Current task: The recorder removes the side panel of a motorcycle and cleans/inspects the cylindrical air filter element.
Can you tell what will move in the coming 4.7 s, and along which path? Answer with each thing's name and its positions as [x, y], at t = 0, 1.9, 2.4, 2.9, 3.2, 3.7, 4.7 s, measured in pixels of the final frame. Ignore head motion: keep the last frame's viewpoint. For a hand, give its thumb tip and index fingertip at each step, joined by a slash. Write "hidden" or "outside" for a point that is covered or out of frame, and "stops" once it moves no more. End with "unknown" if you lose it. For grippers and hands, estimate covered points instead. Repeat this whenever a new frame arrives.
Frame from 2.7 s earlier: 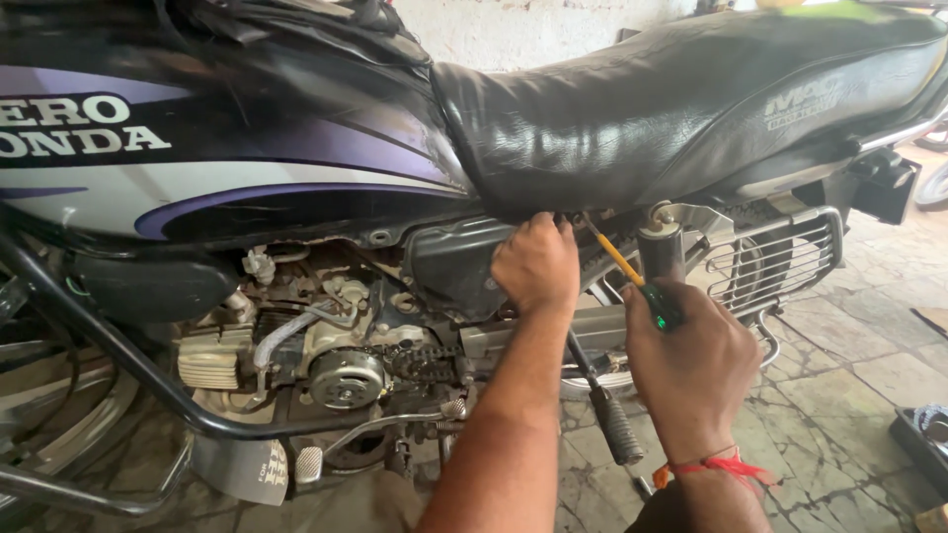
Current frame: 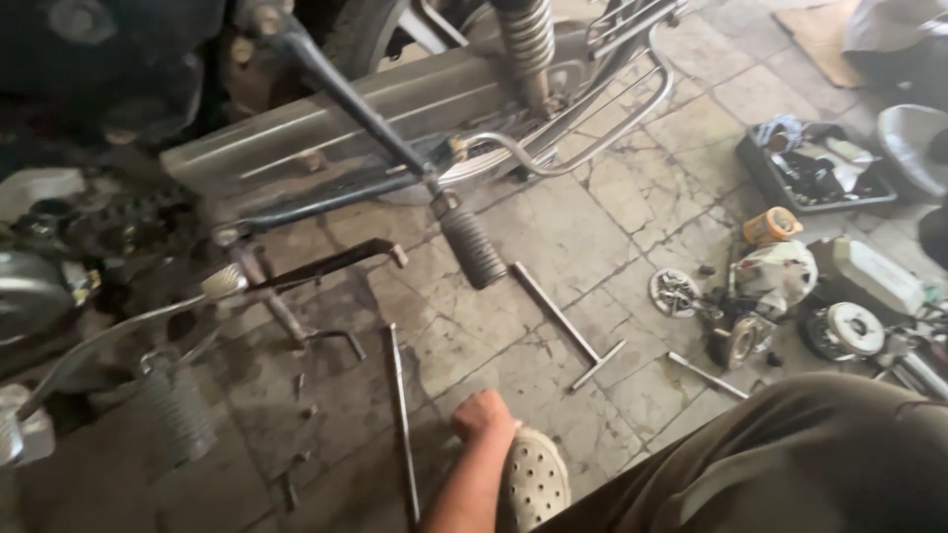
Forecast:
screwdriver with green handle and yellow shaft: hidden hidden hidden [645, 92] [502, 187] [122, 266] outside
left hand: [523, 422]/[496, 410] [480, 337]/[462, 330] [427, 357]/[422, 376] [327, 414]/[326, 408] [324, 412]/[319, 411] [147, 252]/[209, 288] outside

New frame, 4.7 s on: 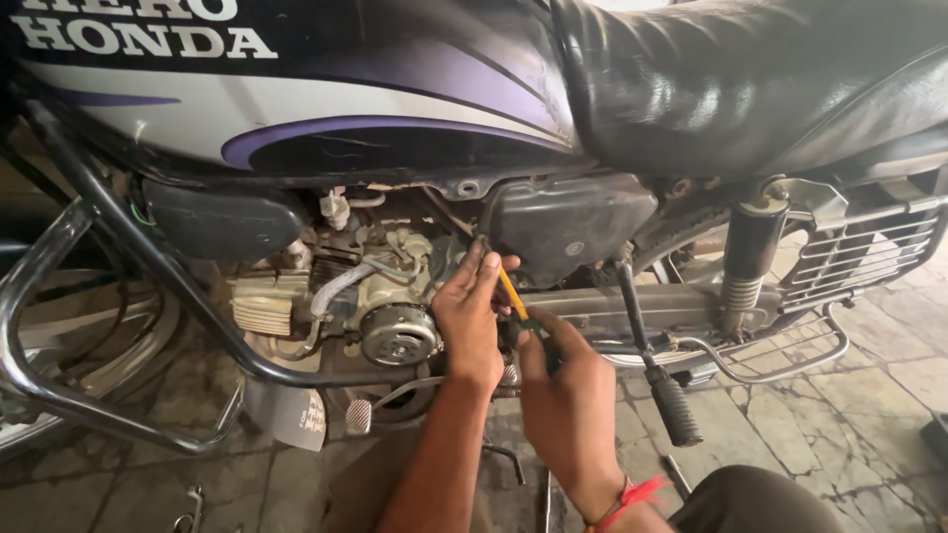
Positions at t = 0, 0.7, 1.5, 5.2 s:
right hand: [528, 337]/[538, 314] [537, 312]/[526, 314] [517, 335]/[526, 302] [541, 312]/[542, 312]

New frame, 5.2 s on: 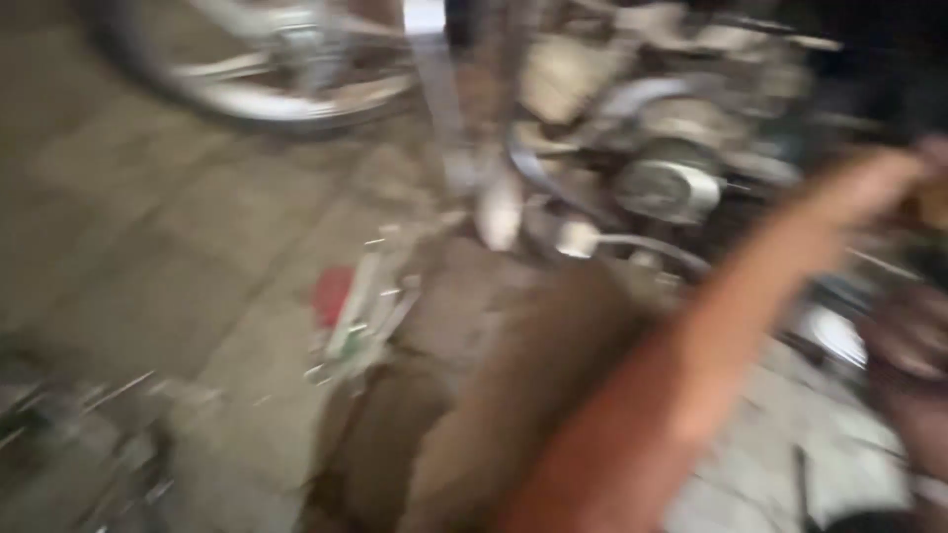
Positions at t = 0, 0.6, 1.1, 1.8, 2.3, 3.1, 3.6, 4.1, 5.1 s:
left hand: [886, 134]/[882, 152] [936, 151]/[942, 167] [935, 153]/[941, 159] [930, 145]/[945, 156] [928, 152]/[946, 162] outside [945, 161]/outside outside [940, 145]/outside
right hand: [942, 266]/[939, 267] outside outside [943, 273]/[915, 279] [917, 293]/outside [916, 296]/outside [934, 280]/[925, 286] outside/[908, 282] outside/[946, 270]

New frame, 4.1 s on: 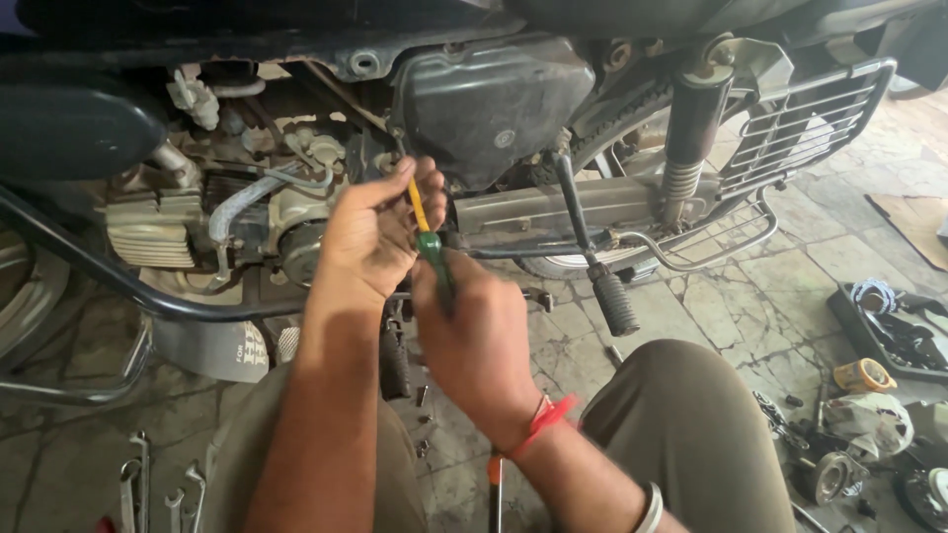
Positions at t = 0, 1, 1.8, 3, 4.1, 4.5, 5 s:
screwdriver with green handle and yellow shaft: [425, 234] [428, 236] [430, 240] [440, 282] [491, 451] [500, 458] [500, 463]
left hand: [403, 169]/[425, 165] [401, 163]/[421, 165] [392, 139]/[398, 144] [389, 145]/[396, 154] [398, 143]/[425, 187] [399, 140]/[391, 159] [435, 182]/[459, 214]
right hand: [428, 266]/[426, 283] [442, 246]/[417, 272] [434, 250]/[424, 270] [444, 278]/[439, 287] [485, 463]/[499, 462] [496, 471]/[511, 470] [494, 476]/[510, 475]

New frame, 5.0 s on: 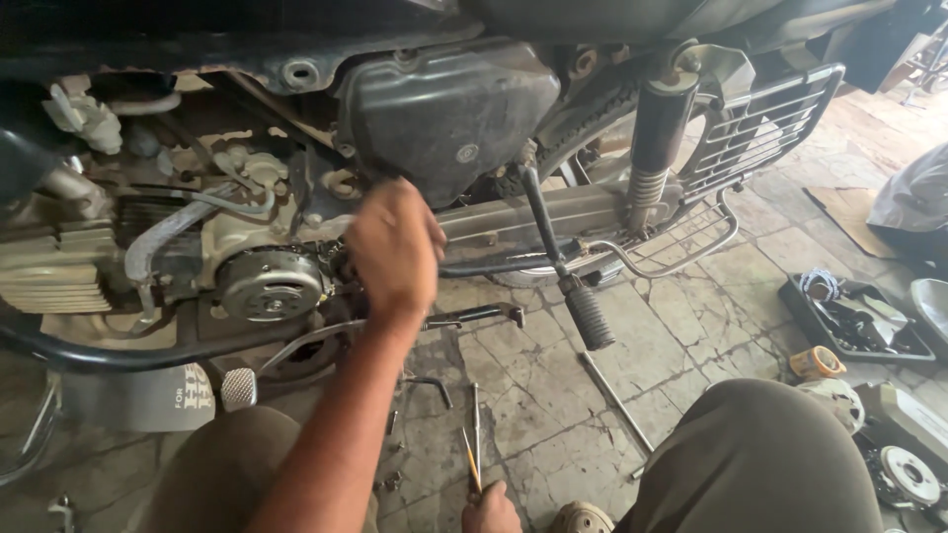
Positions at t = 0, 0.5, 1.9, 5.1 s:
black plastic air filter side cover: [449, 120] [449, 120] [434, 163] hidden
metal fuel tap lever: [84, 120] [84, 120] [84, 120] [47, 125]
left hand: [406, 195]/[433, 229] [438, 450]/[434, 458] [426, 276]/[403, 245] [70, 123]/[86, 166]

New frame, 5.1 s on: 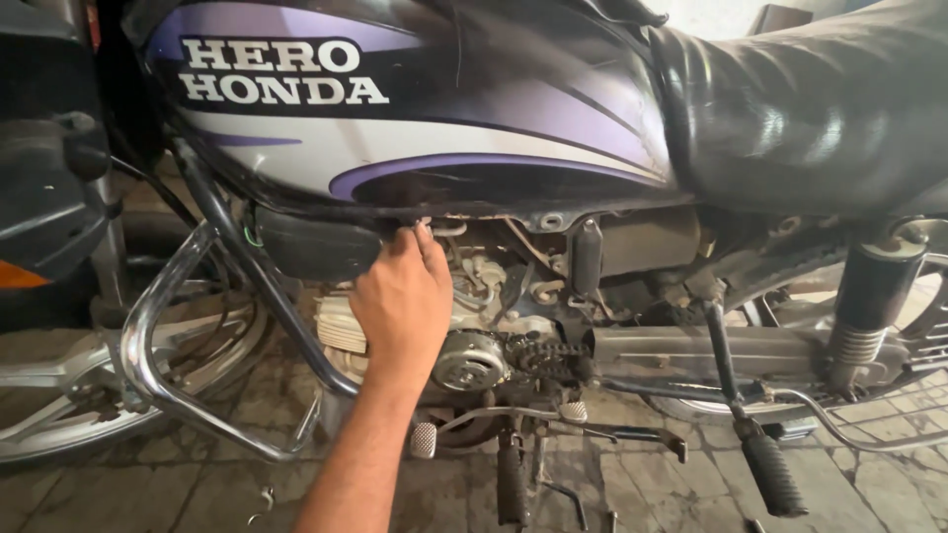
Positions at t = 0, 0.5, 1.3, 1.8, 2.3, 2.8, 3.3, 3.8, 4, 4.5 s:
metal fuel tap lever: [421, 230] [417, 235] [413, 244] [425, 249] stops
left hand: [424, 228]/[417, 250] [404, 229]/[436, 242] [423, 248]/[395, 229] [418, 248]/[415, 236] [439, 250]/[421, 233] [443, 249]/[432, 242] [440, 248]/[429, 243] [443, 252]/[427, 247] [445, 249]/[421, 239] [452, 250]/[426, 253]

